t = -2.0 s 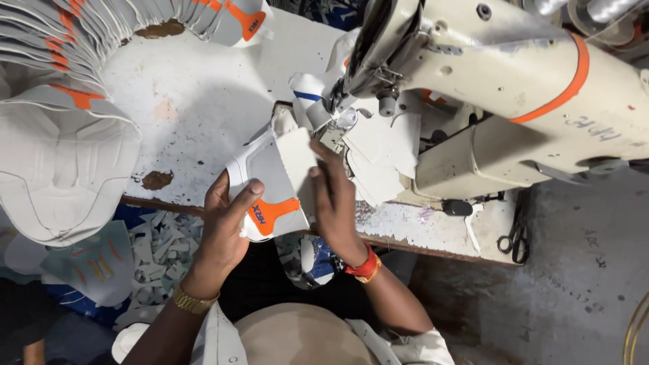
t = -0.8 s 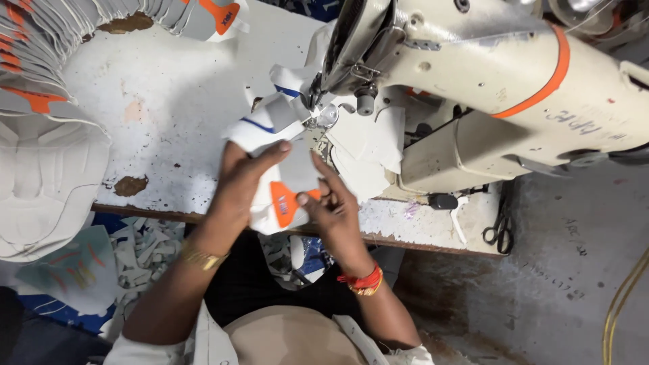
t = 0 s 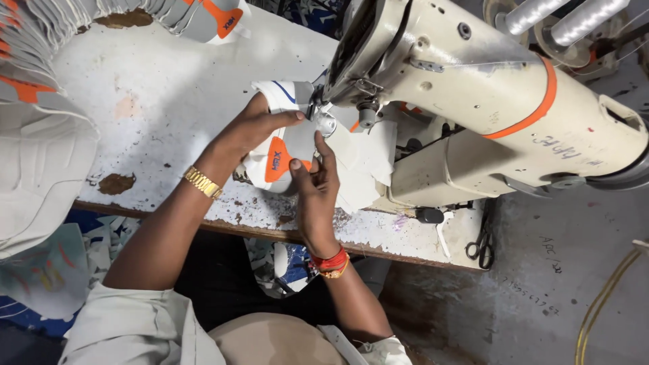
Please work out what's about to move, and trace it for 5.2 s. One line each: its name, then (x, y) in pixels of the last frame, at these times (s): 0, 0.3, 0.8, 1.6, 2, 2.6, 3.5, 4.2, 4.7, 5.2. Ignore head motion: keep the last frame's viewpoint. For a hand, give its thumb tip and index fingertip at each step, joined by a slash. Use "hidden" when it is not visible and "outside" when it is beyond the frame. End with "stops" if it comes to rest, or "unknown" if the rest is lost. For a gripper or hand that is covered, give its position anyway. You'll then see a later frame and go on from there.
white and grey shoe upper with orange heel tab: (284, 139) (284, 132) (285, 123) (294, 140) (283, 152) (277, 122) (287, 88) stops
white and grey shoe upper with orange heel tab: (36, 167) (36, 167) (36, 167) (36, 167) (36, 167) (36, 167) (36, 167) outside outside (209, 186)
white heel stiffener piece: hidden hidden hidden hidden hidden hidden hidden hidden (370, 151) (227, 272)
left hand: (299, 116)/(299, 98) (297, 110)/(305, 100) (298, 103)/(306, 89) (287, 154)/(260, 112) (293, 177)/(288, 130) (289, 118)/(283, 80) (295, 78)/(271, 22) (4, 73)/outside (42, 87)/(6, 86) (203, 244)/(220, 235)
right hand: (292, 166)/(313, 135) (299, 161)/(314, 139) (350, 104)/(354, 89) (303, 195)/(308, 189) (288, 212)/(296, 206) (292, 159)/(299, 151) (326, 140)/(338, 129) (336, 131)/(336, 115) (381, 163)/(384, 131) (247, 266)/(246, 259)

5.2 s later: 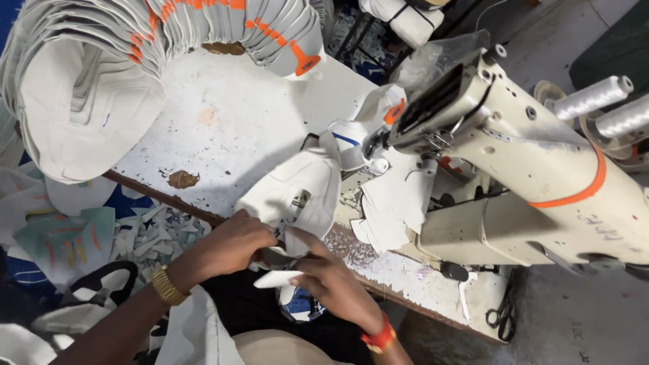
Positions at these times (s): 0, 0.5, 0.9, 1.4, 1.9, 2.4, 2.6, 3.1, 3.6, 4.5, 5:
white and grey shoe upper with orange heel tab: (291, 198) (280, 195) (307, 202) (317, 205) (322, 216) (351, 190) (348, 180) (347, 170) (341, 166) (353, 172) (345, 190)
white heel stiffener piece: (278, 279) (292, 243) (336, 205) (331, 186) hidden hidden hidden hidden hidden hidden hidden
left hand: (255, 249)/(271, 244) (254, 218)/(256, 195) (282, 202)/(292, 187) (297, 201)/(305, 187) (306, 193)/(318, 187) (357, 174)/(354, 158) (357, 165)/(356, 146) (362, 153)/(366, 141) (359, 148)/(367, 134) (350, 181)/(334, 142) (352, 216)/(337, 153)
right hand: (297, 278)/(296, 270) (299, 250)/(294, 243) (345, 219)/(364, 186) (312, 234)/(328, 194) (315, 241)/(334, 201) (353, 215)/(367, 182) (346, 206)/(367, 176) (347, 191)/(367, 175) (385, 171)/(394, 151) (352, 222)/(359, 208) (340, 248)/(344, 237)

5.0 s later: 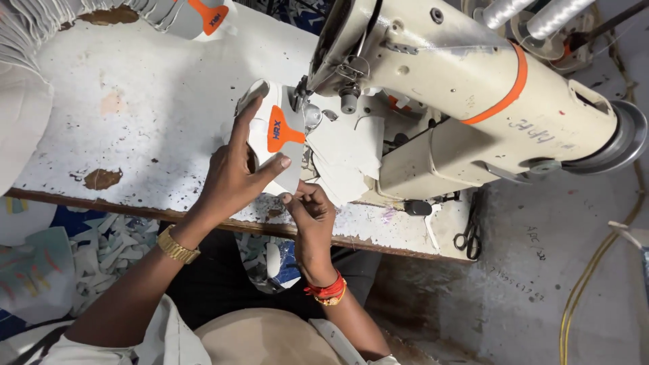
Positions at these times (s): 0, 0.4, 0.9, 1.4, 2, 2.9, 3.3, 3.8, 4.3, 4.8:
white and grey shoe upper with orange heel tab: (274, 134) (269, 118) (275, 88) (290, 71) (281, 76) stops
white and grey shoe upper with orange heel tab: (20, 122) (20, 122) (20, 122) (20, 122) (20, 122) outside (60, 117) (166, 146) (180, 145) (222, 135)
white heel stiffener piece: hidden hidden hidden hidden hidden (374, 180) (285, 208) (235, 210) (292, 191) (255, 150)
left hand: (285, 160)/(251, 94) (271, 143)/(268, 102) (284, 82)/(272, 45) (310, 66)/outside (138, 115)/(105, 94) outside (188, 152)/(187, 154) (177, 207)/(155, 176) (198, 175)/(208, 161) (221, 171)/(228, 151)
right hand: (286, 197)/(289, 185) (274, 184)/(278, 177) (293, 128)/(296, 122) (339, 129)/(342, 123) (312, 131)/(322, 124) (368, 187)/(372, 172) (304, 219)/(294, 195) (243, 217)/(246, 214) (296, 203)/(295, 192) (267, 186)/(264, 147)

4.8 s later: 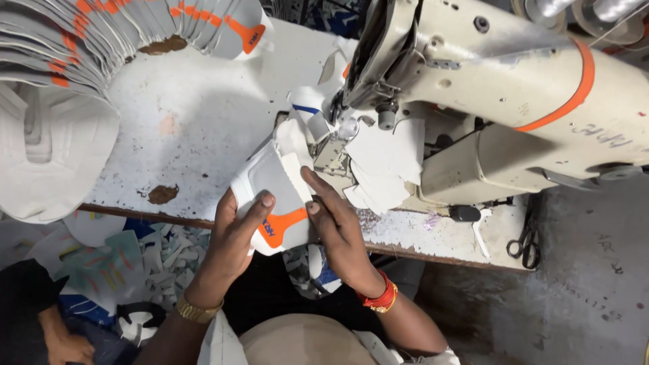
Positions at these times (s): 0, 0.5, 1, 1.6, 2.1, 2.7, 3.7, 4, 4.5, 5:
white and grey shoe upper with orange heel tab: (319, 99) (319, 99) (319, 99) (319, 99) (319, 99) (357, 16) hidden hidden hidden hidden
white and grey shoe upper with orange heel tab: (272, 193) (287, 195) (311, 172) (307, 140) (302, 125) (304, 119) (298, 134) (308, 150) (305, 151) (307, 109)
left hand: (266, 198)/(272, 174) (278, 197)/(284, 175) (321, 152)/(317, 135) (321, 120)/(325, 104) (320, 101)/(330, 91) (318, 99)/(324, 84) (307, 144)/(289, 114) (311, 171)/(277, 116) (310, 173)/(299, 119) (317, 112)/(302, 66)
right hand: (311, 210)/(307, 171) (295, 226)/(305, 174) (330, 206)/(342, 163) (313, 173)/(338, 138) (334, 158)/(342, 143) (366, 84)/(372, 65) (352, 172)/(350, 166) (331, 200)/(333, 189) (316, 211)/(321, 200) (330, 155)/(334, 140)

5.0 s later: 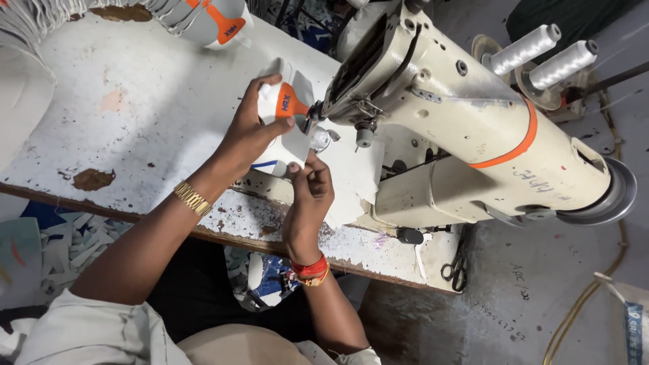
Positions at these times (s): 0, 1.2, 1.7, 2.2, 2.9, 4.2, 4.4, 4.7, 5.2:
white and grey shoe upper with orange heel tab: (284, 122) (326, 164) stops
white and grey shoe upper with orange heel tab: (20, 101) (20, 101) (28, 111) (33, 118) (171, 150) (183, 197) (177, 212) (210, 209) (229, 204)
white heel stiffener piece: hidden hidden hidden hidden (374, 218) (211, 252) (275, 216) (247, 190) hidden
left hand: (291, 126)/(282, 81) (191, 103)/(186, 92) unknown
right hand: (298, 169)/(303, 155) (315, 171)/(327, 154) (327, 182)/(333, 163) (330, 178)/(342, 160) (381, 226)/(380, 214) (224, 261)/(221, 251) (273, 231)/(277, 206) (256, 220)/(263, 178) (230, 238)/(253, 184)

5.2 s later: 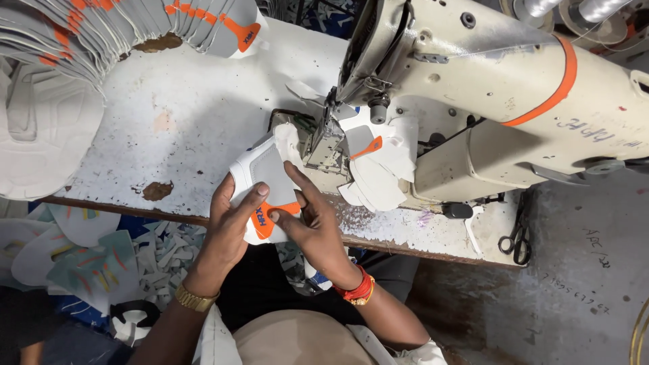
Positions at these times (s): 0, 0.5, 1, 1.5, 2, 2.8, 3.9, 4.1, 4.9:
white and grey shoe upper with orange heel tab: (357, 134) (357, 134) (357, 134) (357, 134) (357, 134) outside hidden hidden hidden
white and grey shoe upper with orange heel tab: (266, 182) (282, 180) (312, 156) (302, 141) (305, 136) (301, 121) (313, 148) (308, 147) (305, 108)
left hand: (262, 188)/(263, 161) (280, 162)/(285, 146) (323, 135)/(317, 115) (321, 118)/(327, 101) (324, 107)/(331, 90) (321, 95)/(323, 84) (319, 174)/(309, 124) (311, 173)/(302, 128) (319, 107)/(305, 72)
right hand: (274, 218)/(288, 165) (294, 214)/(309, 165) (324, 186)/(340, 147) (309, 166)/(334, 134) (347, 154)/(350, 142) (388, 88)/(393, 83) (321, 206)/(327, 197) (314, 208)/(319, 195) (334, 148)/(335, 134)

